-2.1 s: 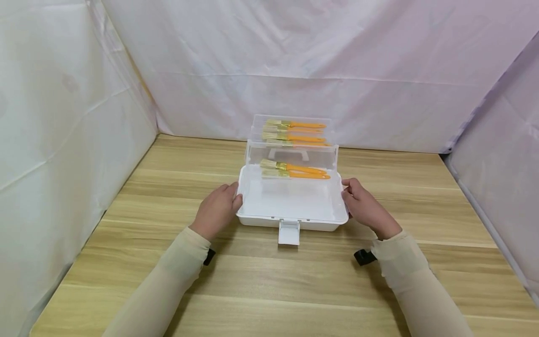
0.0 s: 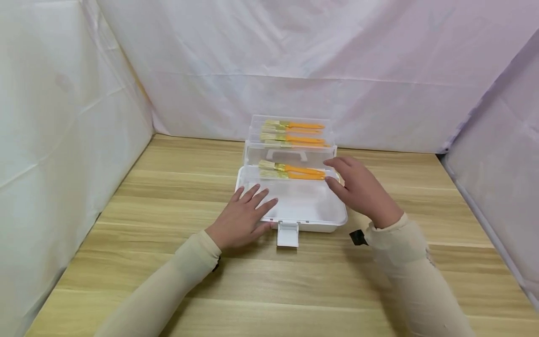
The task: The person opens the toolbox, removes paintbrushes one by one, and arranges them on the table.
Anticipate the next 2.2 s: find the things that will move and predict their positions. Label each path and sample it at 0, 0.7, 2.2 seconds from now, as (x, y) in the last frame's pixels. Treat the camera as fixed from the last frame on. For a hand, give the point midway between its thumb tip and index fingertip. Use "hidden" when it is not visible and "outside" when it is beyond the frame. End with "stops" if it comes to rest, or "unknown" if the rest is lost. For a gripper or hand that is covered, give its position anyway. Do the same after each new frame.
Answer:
right hand: (326, 172) (303, 163) (292, 168)

